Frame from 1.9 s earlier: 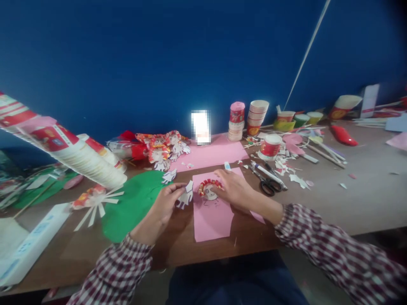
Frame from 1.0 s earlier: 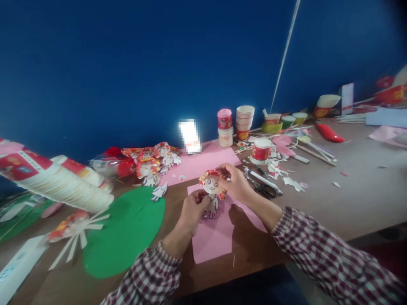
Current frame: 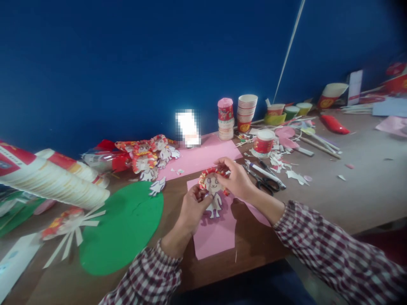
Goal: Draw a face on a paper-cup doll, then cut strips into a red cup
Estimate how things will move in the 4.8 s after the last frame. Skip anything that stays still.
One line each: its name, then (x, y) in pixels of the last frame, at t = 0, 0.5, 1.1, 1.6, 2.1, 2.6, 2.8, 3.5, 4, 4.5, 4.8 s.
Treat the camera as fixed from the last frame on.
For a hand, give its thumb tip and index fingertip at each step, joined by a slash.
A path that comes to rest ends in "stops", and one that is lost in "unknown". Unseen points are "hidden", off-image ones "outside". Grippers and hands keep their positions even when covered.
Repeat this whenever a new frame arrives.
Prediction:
paper doll head with red fringe: (213, 182) (213, 183) (202, 177) (182, 171) (183, 171) (181, 171) (181, 171) (200, 177) (205, 180) (210, 175) (207, 189)
white paper doll body cutout: (214, 205) (214, 206) (207, 200) (186, 192) (186, 194) (185, 193) (185, 193) (200, 201) (203, 204) (204, 200) (199, 203)
left hand: (216, 194)/(209, 187) (216, 195)/(211, 188) (205, 188)/(199, 186) (186, 180)/(181, 179) (186, 181)/(181, 182) (185, 181)/(181, 181) (186, 181)/(182, 180) (202, 190)/(198, 183) (206, 191)/(201, 183) (204, 190)/(200, 181) (185, 179)/(194, 178)
right hand: (219, 174)/(215, 165) (218, 175)/(214, 164) (219, 166)/(216, 160) (206, 186)/(205, 178) (206, 187)/(204, 181) (206, 188)/(204, 184) (207, 188)/(205, 184) (207, 182)/(208, 171) (211, 183)/(208, 173) (215, 179)/(215, 175) (220, 186)/(214, 189)

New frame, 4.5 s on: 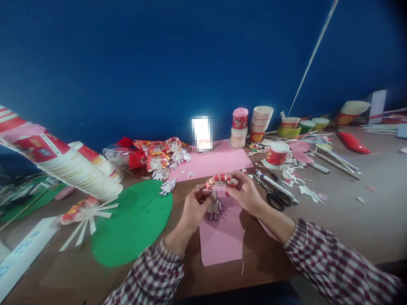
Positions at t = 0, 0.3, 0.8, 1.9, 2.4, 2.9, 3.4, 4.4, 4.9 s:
paper doll head with red fringe: (221, 181) (219, 195) (211, 198) (203, 188) (190, 180) (191, 187) (188, 189) stops
white glue stick: (234, 176) (234, 176) (234, 176) (236, 174) (226, 191) (223, 179) (219, 184) (216, 187) (216, 188)
left hand: (215, 196)/(210, 187) (198, 183)/(205, 183) (211, 194)/(213, 190) (201, 187)/(201, 184) (187, 179)/(188, 176) (193, 184)/(188, 177) (214, 211)/(215, 209) stops
right hand: (226, 186)/(227, 182) (231, 193)/(226, 195) (224, 198)/(213, 189) (241, 180)/(237, 175) (228, 195)/(225, 191) (220, 182)/(221, 183) (215, 187)/(217, 186) (212, 190)/(214, 189) (212, 190)/(213, 189)

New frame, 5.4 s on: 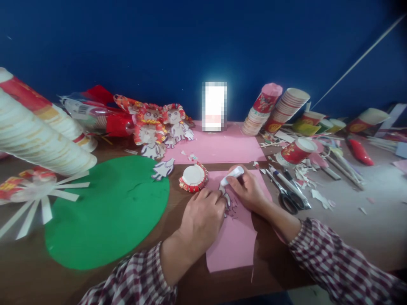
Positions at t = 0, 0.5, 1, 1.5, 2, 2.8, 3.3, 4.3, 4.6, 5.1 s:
paper doll head with red fringe: (193, 177) (193, 177) (193, 177) (193, 177) (193, 177) (193, 177) (193, 177) (218, 199) (200, 184) (219, 187)
white glue stick: (232, 175) (234, 175) (231, 176) (232, 176) (229, 178) (232, 178) (245, 171) (246, 187) (254, 175) (248, 182)
left hand: (223, 207)/(225, 204) (223, 207)/(226, 204) (222, 207)/(225, 203) (223, 206)/(225, 203) (223, 206)/(225, 203) (224, 206)/(225, 204) (226, 207)/(228, 198) (220, 187)/(215, 183) (196, 172)/(196, 171) (221, 192)/(220, 181)
right hand: (229, 176)/(229, 177) (230, 175)/(230, 176) (227, 178)/(227, 176) (229, 177)/(229, 176) (225, 181)/(226, 180) (228, 180)/(231, 181) (243, 167)/(241, 175) (246, 192)/(247, 184) (255, 178)/(255, 174) (248, 185)/(248, 177)

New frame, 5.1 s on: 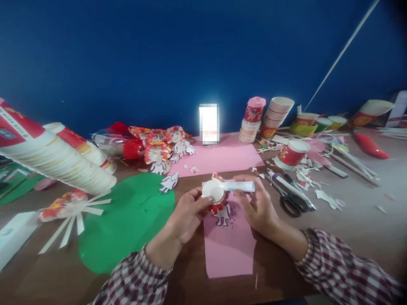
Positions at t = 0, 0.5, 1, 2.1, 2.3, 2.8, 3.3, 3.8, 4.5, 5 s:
paper doll head with red fringe: (214, 193) (220, 197) (219, 198) (221, 197) (221, 198) (220, 198) (221, 199) (220, 198) (221, 199) (211, 189)
white glue stick: (237, 186) (234, 193) (231, 193) (232, 194) (233, 191) (233, 192) (233, 191) (233, 193) (245, 172) (246, 170)
left hand: (215, 198)/(215, 189) (224, 204)/(223, 191) (223, 203)/(224, 194) (223, 204)/(225, 207) (222, 204)/(225, 200) (220, 203)/(222, 193) (221, 204)/(223, 195) (221, 204)/(224, 197) (220, 205)/(220, 194) (209, 193)/(207, 187)
right hand: (238, 190)/(237, 182) (231, 196)/(230, 188) (229, 197)/(228, 189) (229, 198)/(226, 190) (230, 194)/(228, 186) (229, 195)/(229, 188) (229, 193)/(229, 187) (229, 196)/(229, 188) (241, 176)/(242, 168) (249, 173)/(246, 168)

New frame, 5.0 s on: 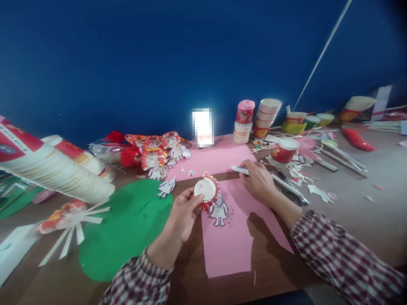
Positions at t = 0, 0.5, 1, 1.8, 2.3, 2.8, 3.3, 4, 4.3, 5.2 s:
paper doll head with red fringe: (206, 191) (205, 187) (214, 202) (232, 177) stops
white paper doll body cutout: (219, 212) (219, 212) (220, 212) (222, 211) (228, 214) (228, 197) (232, 200) (239, 201) stops
left hand: (205, 194)/(203, 189) (200, 194)/(200, 193) (205, 198)/(210, 199) (218, 204)/(212, 201) (225, 204)/(217, 200) (230, 192)/(227, 191) (238, 192)/(234, 197) (240, 193)/(234, 195) (241, 194)/(236, 194) (238, 190)/(234, 194)
right hand: (243, 173)/(241, 168) (220, 194)/(214, 192) (220, 200)/(217, 189) (237, 177)/(237, 174) (234, 176)/(235, 176) (237, 174)/(236, 174) stops

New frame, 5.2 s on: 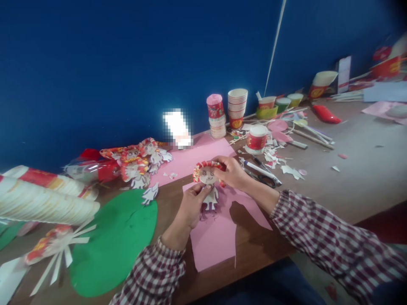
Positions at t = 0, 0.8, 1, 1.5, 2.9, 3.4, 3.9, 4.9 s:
paper doll head with red fringe: (209, 175) (208, 175) (198, 171) (197, 172) (197, 174) (196, 172) (194, 173) (199, 174)
white paper doll body cutout: (211, 197) (208, 198) (202, 193) (202, 193) (204, 194) (202, 193) (202, 193) (207, 195)
left hand: (212, 186)/(212, 189) (211, 184)/(209, 190) (204, 180)/(202, 186) (201, 181)/(204, 183) (202, 181)/(200, 178) (199, 179)/(198, 179) (198, 179)/(197, 181) (202, 182)/(202, 181)
right hand: (213, 169)/(209, 168) (209, 169)/(207, 165) (206, 170)/(206, 163) (200, 180)/(199, 176) (200, 179)/(201, 176) (198, 182)/(197, 175) (198, 183)/(198, 179) (201, 180)/(201, 181)

